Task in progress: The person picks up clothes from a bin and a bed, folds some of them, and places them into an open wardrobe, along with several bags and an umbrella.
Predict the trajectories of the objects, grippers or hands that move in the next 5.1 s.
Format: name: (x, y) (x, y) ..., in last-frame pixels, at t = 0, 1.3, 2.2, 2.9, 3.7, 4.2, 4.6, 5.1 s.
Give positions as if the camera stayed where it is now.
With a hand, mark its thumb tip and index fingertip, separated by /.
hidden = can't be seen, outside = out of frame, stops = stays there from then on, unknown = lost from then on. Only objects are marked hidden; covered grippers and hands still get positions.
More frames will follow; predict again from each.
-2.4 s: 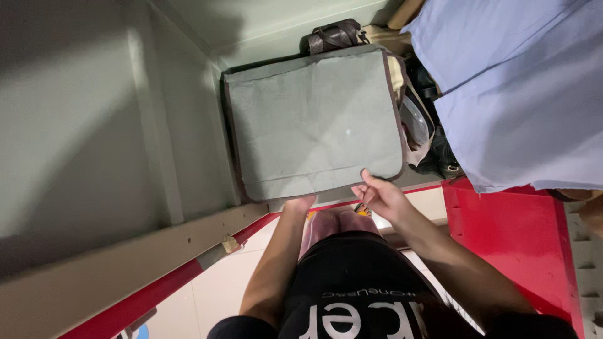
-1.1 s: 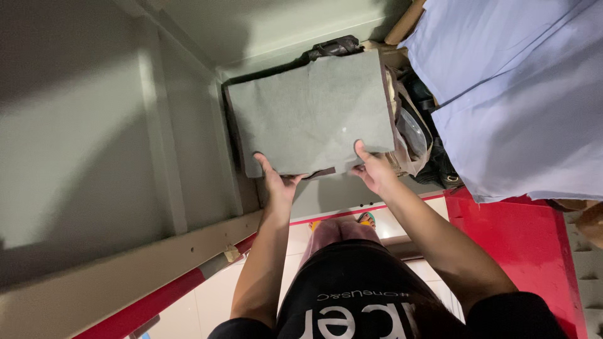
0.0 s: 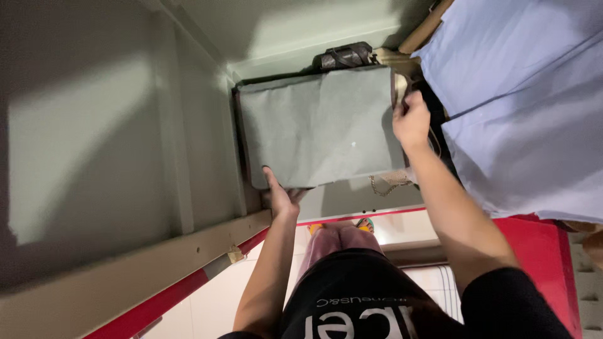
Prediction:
gray fabric storage box: (318, 128) (320, 134) (323, 137) (321, 139) (323, 140) (317, 111) (317, 113) (304, 117)
small dark brown handbag: (345, 57) (345, 57) (345, 60) (341, 65) (355, 58) (434, 45) (478, 69) (482, 72)
left hand: (264, 172)/(274, 177) (254, 183)/(246, 193) (304, 180)/(313, 176) (312, 177)/(320, 187) (308, 178)/(325, 171) (292, 146)/(308, 137) (377, 167)/(379, 165) (397, 107)/(390, 89)
right hand: (397, 105)/(404, 102) (397, 106)/(395, 99) (361, 67)/(360, 53) (356, 60)/(348, 54) (377, 68)/(373, 42) (460, 66)/(474, 37) (501, 88)/(525, 64) (484, 90)/(512, 67)

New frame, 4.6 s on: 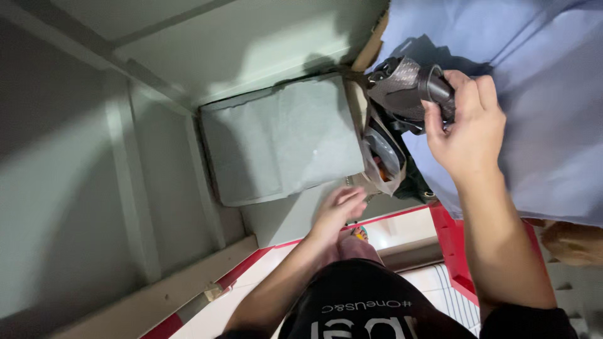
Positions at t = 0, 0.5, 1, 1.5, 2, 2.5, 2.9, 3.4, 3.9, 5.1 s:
gray fabric storage box: (281, 139) (273, 142) (259, 148) (257, 151) (266, 146) (276, 143) (274, 129) (277, 130) (278, 124) (282, 124)
small dark brown handbag: (407, 89) (412, 91) (423, 93) (419, 93) (405, 95) (384, 99) (365, 106) (362, 155) (331, 202) (331, 190)
left hand: (345, 184)/(349, 181) (359, 122)/(351, 105) (335, 105)/(328, 99) (331, 79)/(322, 78) (358, 92)/(357, 85) (311, 198)/(321, 202) (280, 167)/(288, 158) (277, 179)/(287, 173) (264, 181)/(271, 177) (284, 174)/(285, 173)
right hand: (432, 104)/(446, 81) (419, 106)/(438, 84) (428, 108)/(448, 86) (424, 109)/(443, 88) (412, 110)/(430, 90) (393, 112)/(408, 91) (376, 119)/(389, 97) (375, 162)/(389, 140) (337, 201)/(334, 183) (341, 192)/(335, 174)

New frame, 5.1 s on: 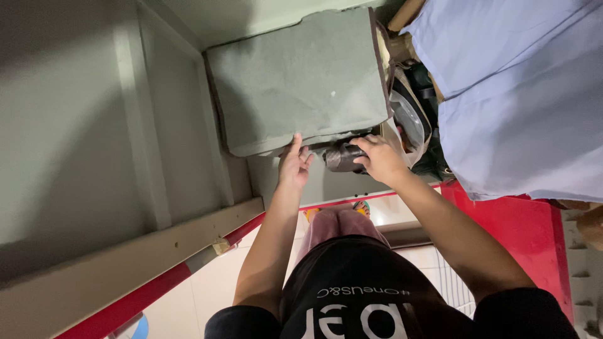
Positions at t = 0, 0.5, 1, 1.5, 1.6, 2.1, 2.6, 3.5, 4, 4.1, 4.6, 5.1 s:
left hand: (297, 138)/(297, 137) (296, 138)/(300, 139) (292, 147)/(307, 143) (358, 175)/(325, 160) (361, 171)/(326, 159) (346, 186)/(308, 176) (324, 213)/(327, 203) outside outside outside outside outside
right hand: (356, 160)/(353, 140) (358, 158)/(356, 134) (357, 145)/(350, 130) (357, 158)/(354, 133) (361, 168)/(358, 144) (379, 188)/(371, 173) (326, 239)/(326, 222) outside outside outside outside outside

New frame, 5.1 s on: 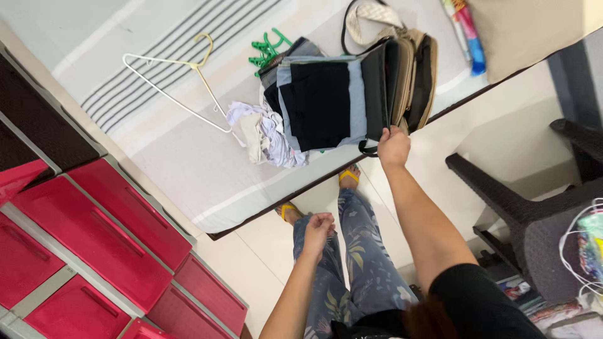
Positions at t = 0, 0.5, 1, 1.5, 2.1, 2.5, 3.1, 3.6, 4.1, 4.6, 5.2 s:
black patterned flap handbag: (380, 92) (434, 116) (353, 168) (304, 200) (237, 242) (151, 270) outside outside outside outside outside
tan handbag: (416, 80) (416, 80) (416, 80) (416, 80) (392, 123) (375, 127) (375, 127) (375, 127) (375, 127) hidden hidden
left hand: (330, 217)/(330, 216) (357, 203)/(359, 194) (318, 213)/(321, 205) (282, 232)/(295, 231) outside/(250, 313) outside/(174, 329) outside outside outside outside outside
right hand: (385, 129)/(389, 128) (476, 186)/(467, 180) (370, 233)/(369, 232) (334, 270)/(336, 258) (362, 119)/(365, 112) (368, 109)/(372, 87) outside outside outside outside outside

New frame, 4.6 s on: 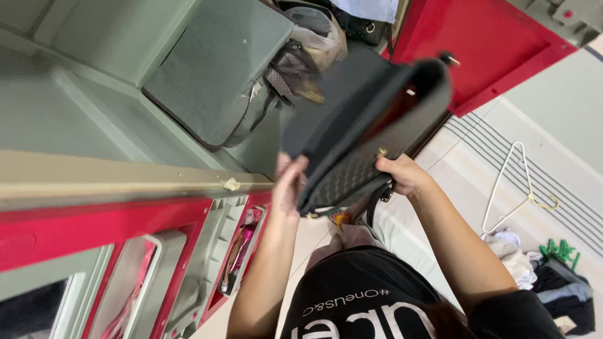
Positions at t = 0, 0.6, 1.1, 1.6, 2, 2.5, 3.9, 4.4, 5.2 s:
black patterned flap handbag: (367, 127) (354, 96) (345, 115) (321, 121) (290, 123) (271, 129) (250, 126) (247, 119) (262, 114)
left hand: (299, 164)/(300, 158) (318, 170)/(322, 151) (339, 152)/(302, 109) (313, 140)/(301, 126) (285, 137)/(272, 126) (261, 135)/(259, 125) (271, 144)/(264, 139) (255, 130)/(256, 126) (238, 140)/(236, 146)
right hand: (380, 161)/(367, 153) (365, 136)/(358, 133) (353, 147)/(347, 135) (316, 160)/(318, 163) (296, 159)/(298, 160) (279, 161)/(281, 157) (283, 111)/(282, 95) (280, 136)/(272, 114) (270, 80)/(258, 73)

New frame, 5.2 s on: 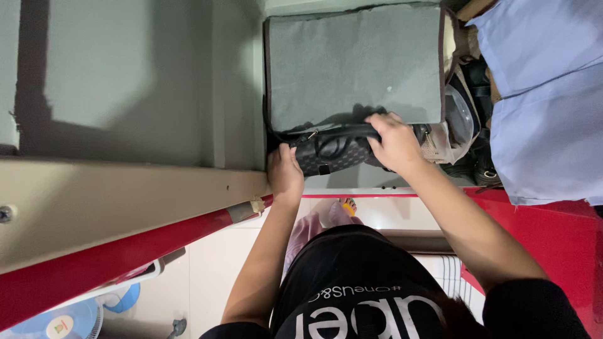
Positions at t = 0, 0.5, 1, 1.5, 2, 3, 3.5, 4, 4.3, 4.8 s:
black patterned flap handbag: (334, 153) (332, 161) (329, 165) (330, 169) (330, 164) (346, 158) (333, 149) (327, 148) (328, 146) (322, 148)
left hand: (295, 148)/(289, 148) (294, 151)/(292, 149) (280, 153)/(283, 151) (304, 145)/(300, 140) (326, 153)/(302, 157) (327, 171)/(330, 159) (327, 160)/(320, 144) (323, 154)/(321, 129) (331, 161)/(334, 133) (340, 173)/(343, 147)
right hand: (370, 138)/(368, 123) (366, 151)/(370, 141) (367, 159)/(372, 149) (373, 159)/(377, 145) (357, 140)/(364, 133) (389, 145)/(370, 126) (361, 157)/(352, 132) (358, 162)/(355, 140) (368, 192)/(366, 177) (385, 193)/(386, 180)

